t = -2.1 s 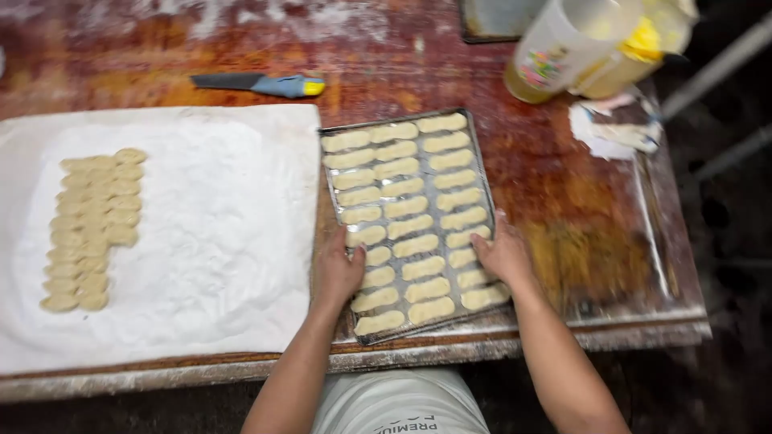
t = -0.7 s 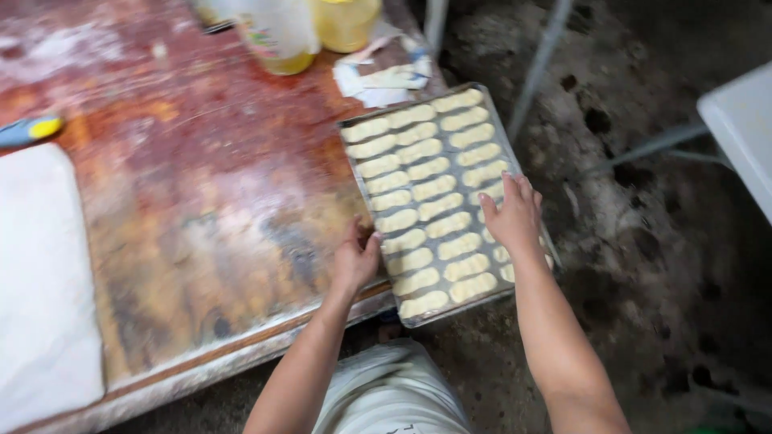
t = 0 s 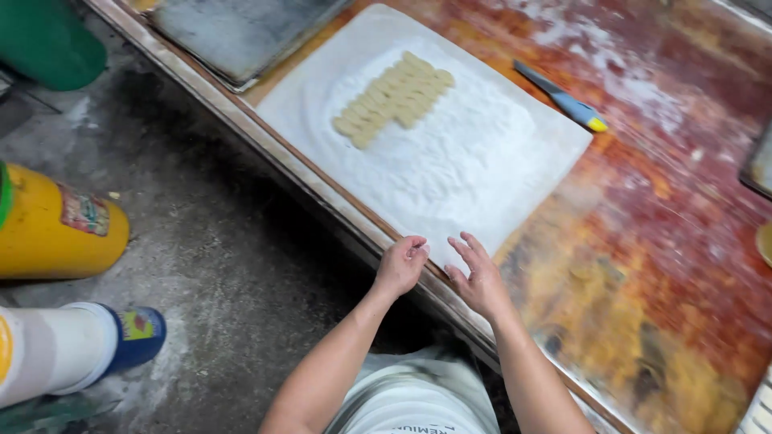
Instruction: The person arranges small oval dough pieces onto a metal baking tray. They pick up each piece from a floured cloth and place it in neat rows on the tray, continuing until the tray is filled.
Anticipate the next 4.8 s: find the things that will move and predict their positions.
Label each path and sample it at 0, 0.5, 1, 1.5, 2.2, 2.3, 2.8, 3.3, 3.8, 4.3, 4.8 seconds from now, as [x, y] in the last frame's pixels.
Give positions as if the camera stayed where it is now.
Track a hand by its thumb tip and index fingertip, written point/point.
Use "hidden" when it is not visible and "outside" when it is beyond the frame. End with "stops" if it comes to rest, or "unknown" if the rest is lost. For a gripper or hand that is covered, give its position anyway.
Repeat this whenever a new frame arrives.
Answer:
dark greased metal baking tray: [235, 24] [235, 24] [235, 24] outside stops
oval dough piece: [340, 121] [340, 121] [340, 121] [340, 121] [340, 121] [340, 121] [341, 133] [234, 59] hidden hidden hidden
oval dough piece: [357, 135] [357, 135] [357, 135] [357, 135] [357, 141] [356, 141] [356, 145] [249, 76] [255, 82] [256, 88] [248, 76]
left hand: [425, 252]/[425, 242] [338, 164]/[342, 160] [238, 36]/[238, 27] [215, 4]/[210, 13] [298, 87]/[304, 78] [323, 117]/[329, 112] [339, 139]/[339, 140] [235, 63]/[242, 60] [240, 82]/[250, 70] [251, 82]/[246, 86] [232, 95]/[254, 80]
right hand: [448, 269]/[449, 242] [359, 164]/[361, 148] [267, 83]/[279, 76] [243, 48]/[278, 47] [361, 146]/[367, 144] [369, 156]/[374, 155] [359, 157]/[361, 155] [259, 79]/[265, 76] [260, 101]/[270, 92] [260, 98]/[263, 99] [227, 93]/[255, 80]

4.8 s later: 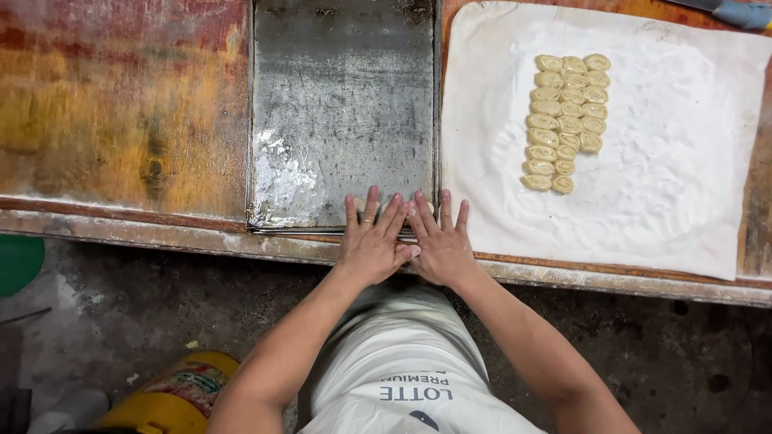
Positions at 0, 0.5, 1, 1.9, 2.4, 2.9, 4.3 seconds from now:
oval dough piece: hidden [365, 207] [412, 190] [404, 193] stops
oval dough piece: [537, 182] [537, 182] [537, 182] [537, 182] [537, 182] [505, 181] [405, 169]
oval dough piece: [562, 184] [562, 184] [562, 184] [562, 184] [562, 184] [557, 192] [404, 129]
left hand: [419, 250]/[403, 208] [371, 224]/[359, 190] [402, 198]/[406, 187] [413, 228]/[401, 189] [486, 203]/[486, 189] [503, 190]/[497, 181] [421, 198]/[401, 165]
right hand: [409, 250]/[410, 209] [407, 240]/[413, 193] [421, 200]/[419, 182] [402, 233]/[411, 191] [548, 194]/[548, 187] [545, 191]/[549, 183] [413, 210]/[407, 167]

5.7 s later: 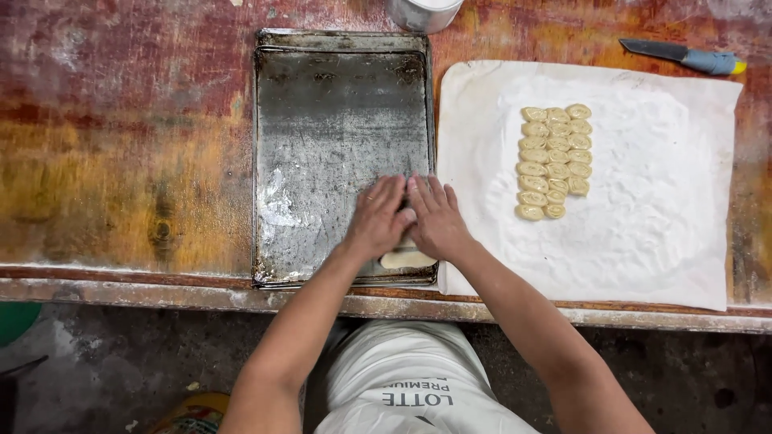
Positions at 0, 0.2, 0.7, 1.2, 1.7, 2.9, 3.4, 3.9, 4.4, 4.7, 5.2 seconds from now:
oval dough piece: [530, 212] [530, 212] [530, 221] [530, 229] [407, 170] stops
oval dough piece: [555, 211] [555, 211] [555, 211] [543, 231] [405, 148] [396, 150] [409, 150] [404, 149] stops
oval dough piece: [531, 198] [531, 198] [531, 198] [531, 198] [531, 198] [531, 198] [531, 198] [531, 198] [531, 198] [529, 207] [525, 222]
oval dough piece: [556, 197] [556, 197] [556, 197] [556, 197] [556, 197] [556, 197] [556, 197] [556, 197] [556, 197] [556, 197] [544, 220]
left hand: [414, 209]/[405, 181] [418, 223]/[399, 191] [438, 211]/[429, 192] [520, 233]/[515, 232] [399, 174]/[395, 164] [410, 201]/[393, 172] [401, 157]/[403, 148] [396, 154]/[395, 146] [408, 175]/[394, 146] [439, 176]/[429, 152] [520, 226]/[515, 226]
right hand: [413, 222]/[410, 186] [411, 228]/[408, 194] [504, 210]/[509, 194] [540, 233]/[539, 231] [404, 145]/[396, 137] [402, 203]/[409, 168] [415, 157]/[413, 141] [415, 157]/[415, 153] [399, 185]/[408, 151] [478, 184]/[485, 155] [543, 229]/[542, 224]

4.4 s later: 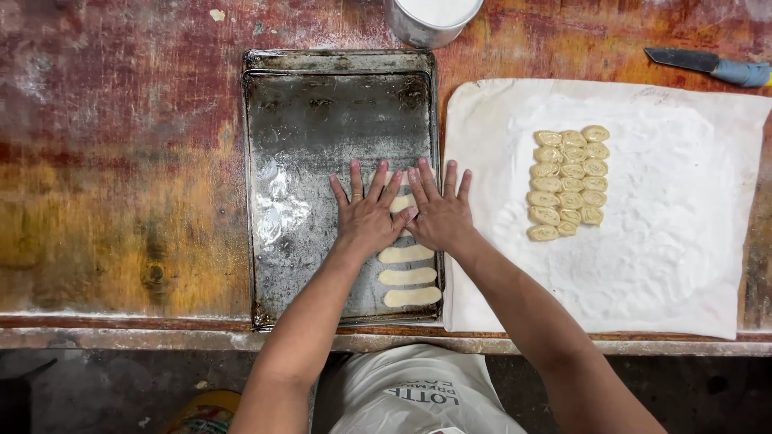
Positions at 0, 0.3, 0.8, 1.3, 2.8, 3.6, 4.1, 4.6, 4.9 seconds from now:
oval dough piece: [543, 233] [539, 238] [533, 247] [405, 153] stops
oval dough piece: [567, 228] [567, 228] [553, 245] [418, 135] [402, 128] stops
left hand: [413, 209]/[398, 174] [446, 211]/[436, 186] [529, 252]/[524, 250] [406, 157]/[406, 144] [415, 184]/[398, 149] [394, 135]/[394, 130] [416, 157]/[397, 118] [426, 166]/[415, 136] [538, 227]/[544, 217]
right hand: [403, 216]/[412, 177] [487, 214]/[495, 186] [553, 253]/[551, 248] [421, 135]/[420, 121] [404, 192]/[410, 150] [409, 132]/[412, 133] [409, 166]/[405, 126] [470, 187]/[481, 154] [551, 224]/[556, 219]

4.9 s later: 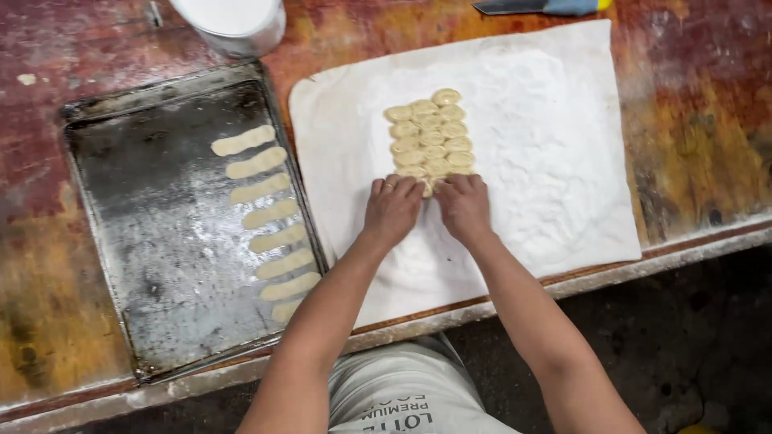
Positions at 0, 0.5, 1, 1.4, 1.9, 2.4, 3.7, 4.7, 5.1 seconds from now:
oval dough piece: [416, 187] [331, 178] [228, 119] [242, 122] [229, 119] [230, 119] [233, 113] stops
oval dough piece: [440, 184] [393, 173] [231, 95] stops
left hand: [420, 200]/[423, 188] [344, 184]/[337, 173] [232, 133]/[222, 112] [244, 133]/[239, 121] [228, 132]/[221, 104] [246, 149]/[226, 117] [227, 107]/[224, 88] [215, 116]/[186, 78] [401, 191]/[401, 178]
right hand: [435, 193]/[438, 187] [395, 184]/[396, 172] [249, 83]/[246, 76] [251, 129]/[251, 115] [251, 151]/[237, 109] [243, 151]/[247, 117] [247, 102]/[251, 95] [257, 145]/[247, 89] [461, 195]/[463, 184]

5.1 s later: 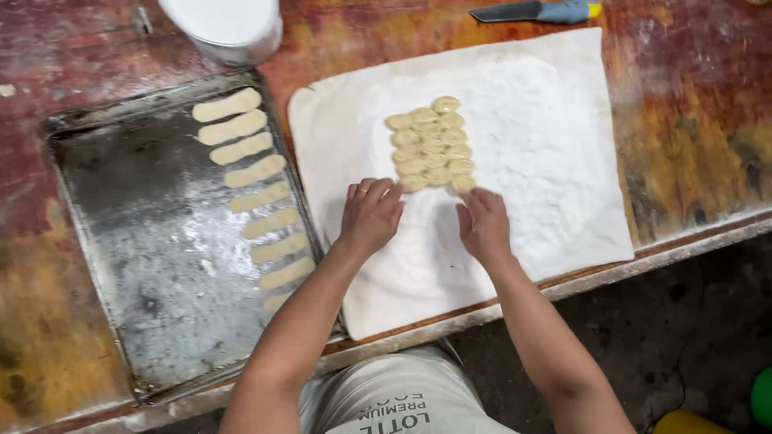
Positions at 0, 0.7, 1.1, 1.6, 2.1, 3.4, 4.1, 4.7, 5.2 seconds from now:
oval dough piece: [413, 183] [266, 279] [235, 339] [377, 242] [258, 301] [244, 337] stops
oval dough piece: [463, 184] [379, 256] [375, 257] [412, 234] [343, 254] [215, 320] [223, 315] [234, 323] [217, 340]
left hand: [401, 204]/[402, 191] [271, 289]/[260, 270] [239, 347]/[232, 332] [373, 252]/[380, 249] [256, 311]/[243, 294] [261, 378]/[237, 336] [232, 327]/[223, 300] [235, 321]/[233, 322] [240, 365]/[224, 323]
right hand: [460, 206]/[462, 195] [373, 237]/[368, 230] [385, 241]/[383, 234] [413, 245]/[416, 241] [339, 262]/[346, 248] [243, 380]/[234, 339] [245, 321]/[223, 297] [243, 322]/[252, 316] [226, 369]/[236, 321]

